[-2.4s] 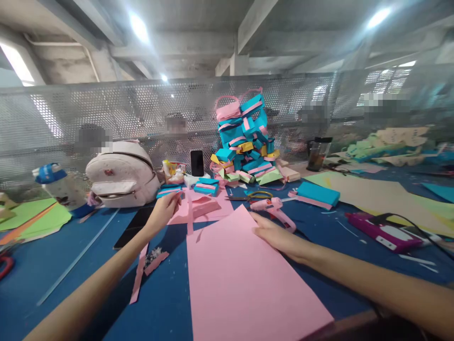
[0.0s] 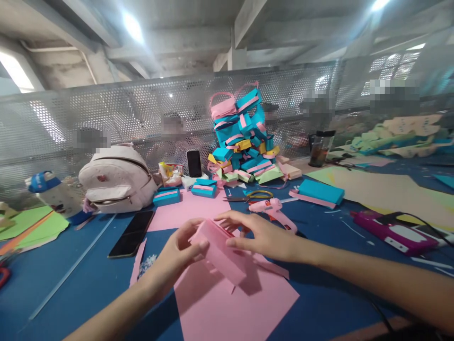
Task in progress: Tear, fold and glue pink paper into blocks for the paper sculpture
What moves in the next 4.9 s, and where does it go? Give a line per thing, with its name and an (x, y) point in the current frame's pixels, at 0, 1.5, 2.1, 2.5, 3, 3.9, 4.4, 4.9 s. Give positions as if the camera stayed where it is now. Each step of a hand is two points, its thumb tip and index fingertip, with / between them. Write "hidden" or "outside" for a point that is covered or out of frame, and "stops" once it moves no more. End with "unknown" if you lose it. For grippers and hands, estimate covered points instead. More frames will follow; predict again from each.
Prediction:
folded pink paper box: (221, 251) (233, 264) (218, 227) (219, 243) (216, 275) (227, 260) (228, 257) (232, 266)
left hand: (209, 240)/(210, 222) (216, 225)/(215, 226) (213, 210)/(206, 199) (204, 213)/(200, 204) (210, 249)/(215, 257) (224, 296)/(233, 269) (223, 278)/(236, 273) (225, 294)/(239, 282)
right hand: (226, 238)/(215, 219) (231, 239)/(220, 231) (220, 209)/(219, 209) (218, 216)/(217, 213) (229, 268)/(236, 264) (239, 247)/(219, 241) (231, 241)/(226, 244) (228, 245)/(220, 243)

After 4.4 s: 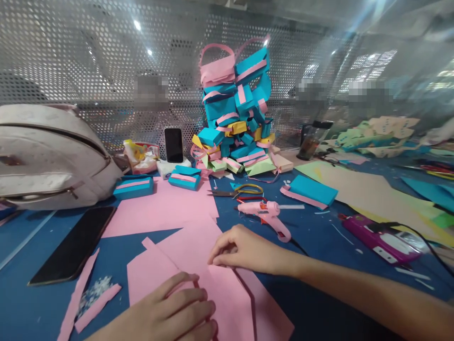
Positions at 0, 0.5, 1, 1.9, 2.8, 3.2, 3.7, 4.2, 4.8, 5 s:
folded pink paper box: (213, 303) (218, 316) (218, 314) (223, 305) (220, 298) (219, 297) (219, 303) (222, 303) stops
left hand: outside/(222, 325) outside/(225, 336) outside/(229, 327) outside/(233, 311) (207, 317)/(220, 298) (207, 321)/(220, 297) (213, 336)/(223, 297) outside/(227, 310) (199, 337)/(225, 322) (204, 338)/(225, 313)
right hand: (215, 264)/(208, 266) (211, 268)/(200, 265) (208, 263)/(194, 264) (208, 262)/(201, 265) (209, 262)/(201, 265) (212, 267)/(211, 275) (220, 278)/(222, 281) (214, 277)/(215, 268) (213, 259)/(212, 266) (212, 259)/(212, 265)

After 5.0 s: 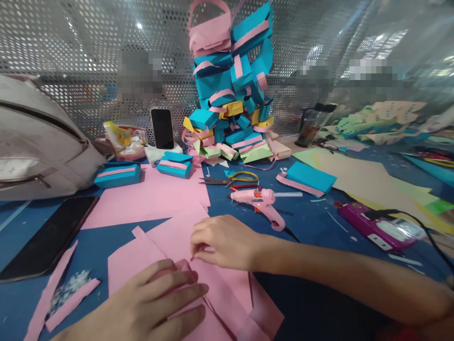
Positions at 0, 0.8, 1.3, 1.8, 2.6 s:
folded pink paper box: (208, 298) (208, 296) (208, 298) (206, 309) outside
left hand: outside/(209, 310) (170, 333)/(205, 324) outside/(209, 303) outside/(209, 305) outside/(206, 328)
right hand: (199, 251)/(198, 258) (195, 252)/(197, 255) (194, 255)/(195, 260) (214, 274)/(218, 280) (216, 278)/(209, 276)

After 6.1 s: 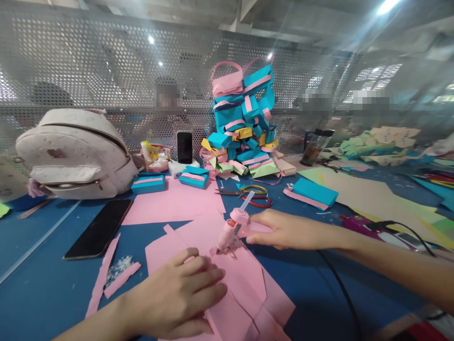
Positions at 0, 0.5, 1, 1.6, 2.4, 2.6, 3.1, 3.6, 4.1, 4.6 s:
folded pink paper box: (231, 294) (230, 293) (230, 294) (230, 294) (231, 292) (231, 293) (232, 296) (230, 283) (232, 285) (231, 289)
pink hot glue gun: (238, 224) (238, 221) (237, 220) (247, 207) (286, 208) stops
left hand: (219, 336)/(228, 293) (220, 336)/(230, 292) (221, 336)/(229, 292) (221, 339)/(229, 292) (217, 337)/(227, 292) (219, 335)/(228, 290) (220, 336)/(229, 291) (221, 326)/(231, 287) stops
right hand: (243, 238)/(239, 237) (243, 234)/(241, 233) (242, 235)/(240, 231) (252, 217)/(254, 225) (286, 217)/(283, 221) (291, 220)/(289, 217) (224, 242)/(210, 227) (226, 239)/(207, 235) (238, 268)/(217, 256) (228, 276)/(218, 259)

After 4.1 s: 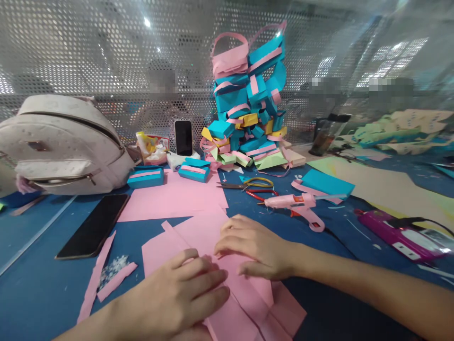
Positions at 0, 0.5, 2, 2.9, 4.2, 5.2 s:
right hand: (242, 280)/(217, 259) (229, 284)/(219, 261) (230, 265)/(230, 267) (227, 269)/(232, 272) (225, 271)/(230, 273) (226, 267)/(233, 270)

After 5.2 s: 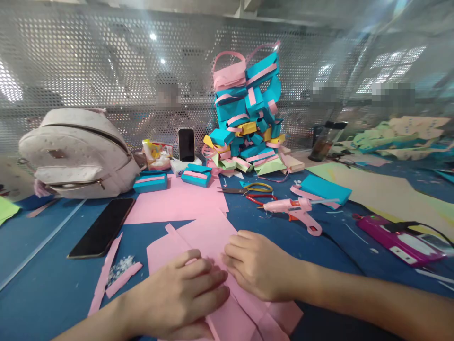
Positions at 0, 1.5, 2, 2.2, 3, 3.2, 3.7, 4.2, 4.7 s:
folded pink paper box: (233, 298) (208, 250) (210, 251) (219, 263) (226, 274) (226, 274) (224, 271) (224, 267) (224, 265)
left hand: (221, 337)/(232, 292) (178, 250)/(208, 237) (184, 257)/(212, 242) (198, 269)/(220, 254) (214, 272)/(229, 264) (214, 273)/(229, 265) (213, 271)/(225, 264) (239, 327)/(255, 283) (238, 311)/(240, 268)
right hand: (226, 266)/(233, 270) (265, 311)/(254, 301) (263, 305)/(265, 305) (258, 293)/(263, 297) (251, 286)/(254, 285) (250, 292)/(252, 287) (243, 275)/(246, 275) (242, 276)/(243, 270) (246, 276)/(256, 280)

